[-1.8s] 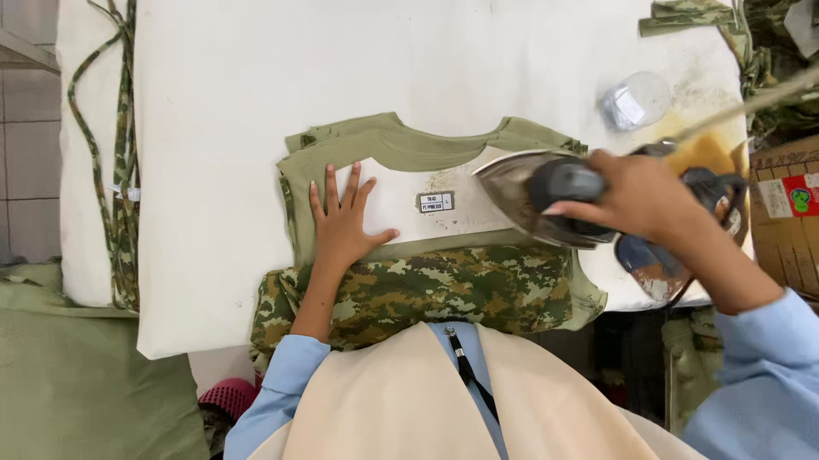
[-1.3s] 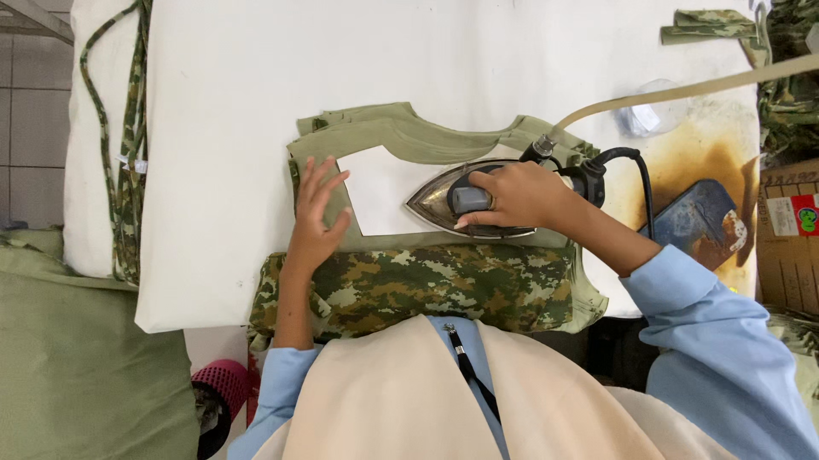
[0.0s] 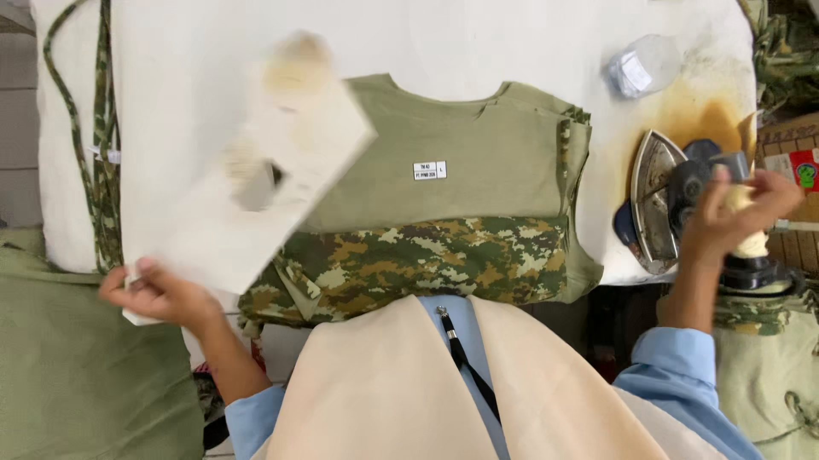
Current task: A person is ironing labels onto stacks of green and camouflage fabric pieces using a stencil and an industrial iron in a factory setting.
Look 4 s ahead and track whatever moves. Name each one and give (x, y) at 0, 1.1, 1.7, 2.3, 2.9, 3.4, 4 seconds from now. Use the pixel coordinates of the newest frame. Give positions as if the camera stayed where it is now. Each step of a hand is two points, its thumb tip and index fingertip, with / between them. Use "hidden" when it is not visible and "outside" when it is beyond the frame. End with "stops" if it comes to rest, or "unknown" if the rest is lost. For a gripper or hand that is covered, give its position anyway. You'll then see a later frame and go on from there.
white scorched stencil with cutout: (256, 183) (193, 204) (193, 204) (193, 204) (193, 204) (193, 204) (202, 204)
green and camouflage fabric piece: hidden (432, 230) (425, 173) (424, 172) (423, 173) stops
left hand: (137, 264)/(129, 274) (268, 218)/(280, 208) (373, 152)/(378, 135) (339, 125)/(327, 125) (320, 112)/(308, 112) (292, 119)/(253, 82) (207, 222)/(163, 220)
right hand: (730, 166)/(749, 178) (588, 229)/(580, 206) (511, 138)/(533, 106) (503, 128)/(516, 116) (503, 116)/(513, 116) (484, 136)/(508, 93) (483, 143)/(493, 103)

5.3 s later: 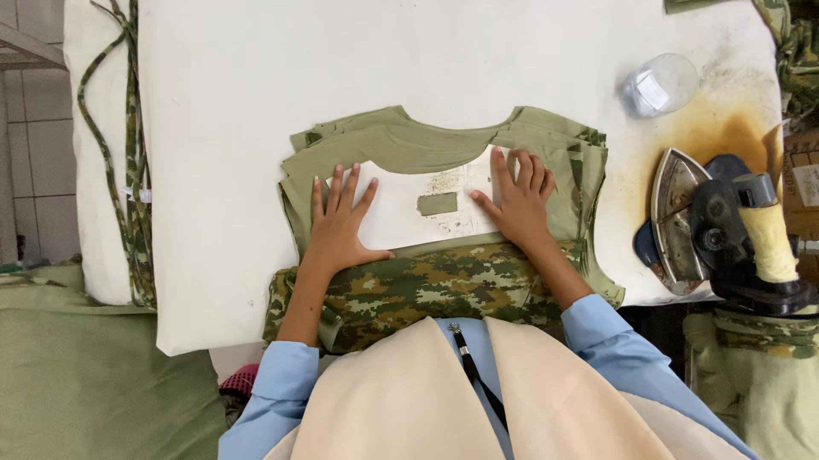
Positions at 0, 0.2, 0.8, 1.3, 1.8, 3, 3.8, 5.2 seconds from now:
left hand: (394, 258)/(378, 182) (394, 259)/(373, 178) (394, 250)/(370, 179) (393, 241)/(368, 179) (393, 241)/(369, 179) (403, 233)/(379, 173) stops
right hand: (469, 194)/(496, 151) (470, 195)/(496, 152) (473, 194)/(497, 154) (475, 198)/(497, 158) (476, 194)/(500, 156) (646, 93)/(660, 90) (675, 69)/(679, 72) (449, 181)/(440, 173)

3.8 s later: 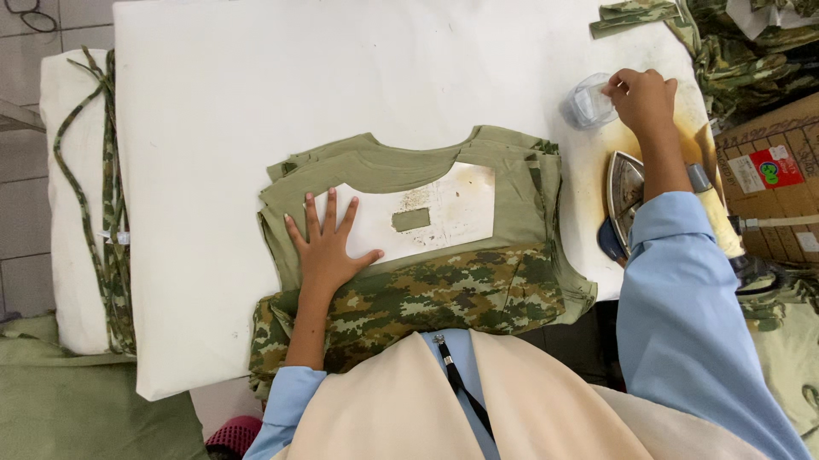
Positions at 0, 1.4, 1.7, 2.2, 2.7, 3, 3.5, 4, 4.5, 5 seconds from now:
industrial steam iron: (678, 220) (678, 220) (678, 220) (678, 220) (678, 220) (678, 220) (678, 220) (678, 220) (678, 220) (659, 221)
right hand: (606, 88)/(610, 91) (420, 201)/(411, 195) (425, 235)/(409, 221) (413, 246)/(409, 226) (413, 243)/(409, 223) (414, 244)/(408, 222) (414, 244)/(408, 223) (414, 242)/(409, 222) (653, 171)/(733, 150) (652, 196)/(679, 188)

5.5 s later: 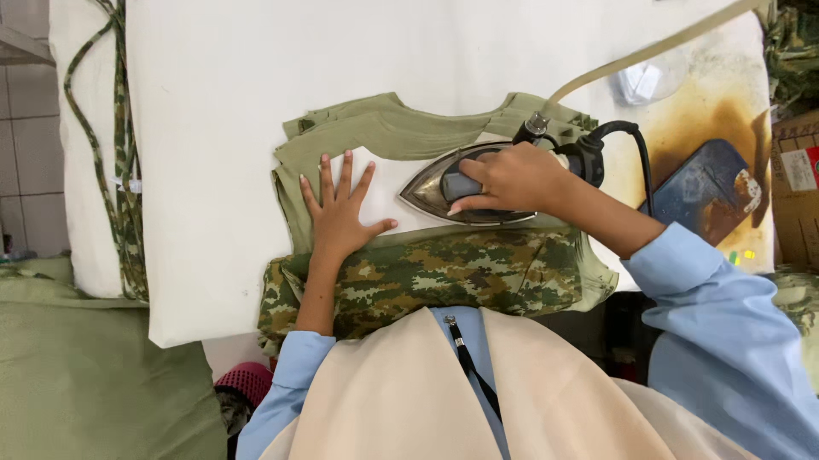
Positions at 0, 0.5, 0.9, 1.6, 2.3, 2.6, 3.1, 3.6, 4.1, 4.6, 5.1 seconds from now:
industrial steam iron: (484, 185) (478, 186) (561, 191) (710, 223) (712, 215) stops
white scorched stencil with cutout: (403, 190) (403, 190) (403, 190) (367, 187) (226, 220) (226, 220) (226, 220) (226, 220) (226, 220) (222, 223) (182, 192)
green and camouflage fabric piece: hidden hidden hidden hidden (433, 284) (433, 274) (440, 232) (429, 196) (420, 195) stops
left hand: (399, 224)/(373, 165) (357, 195)/(346, 165) (355, 194)/(335, 163) (260, 209)/(258, 201) (462, 309)/(459, 291) (433, 287)/(440, 276) (283, 239)/(289, 242) (287, 147)/(281, 140) (350, 161)/(317, 126) (236, 243)/(176, 236) (168, 199)/(133, 174)
right hand: (457, 211)/(468, 172) (456, 211)/(464, 169) (565, 181)/(585, 154) (728, 172)/(782, 160) (501, 289)/(506, 284) (491, 291)/(516, 267) (593, 209)/(586, 197) (573, 133)/(596, 114) (465, 160)/(495, 122) (511, 152)/(540, 119) (495, 132)/(490, 116)

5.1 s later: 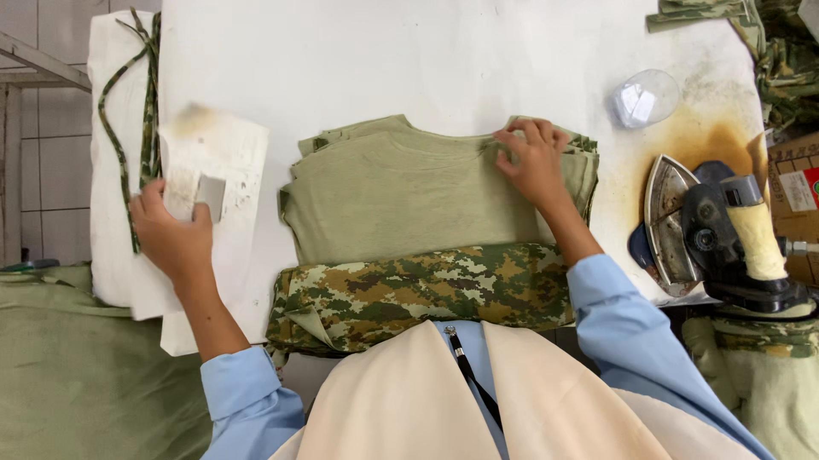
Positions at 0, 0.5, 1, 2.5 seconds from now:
white scorched stencil with cutout: (207, 201) (420, 226) (437, 207) (436, 203)
left hand: (194, 208)/(164, 184) (418, 222)/(422, 196) (420, 242)/(398, 176) (399, 251)/(363, 178)
right hand: (501, 151)/(496, 136) (508, 134)/(520, 142) (483, 187)/(495, 156) (470, 196)/(496, 154)

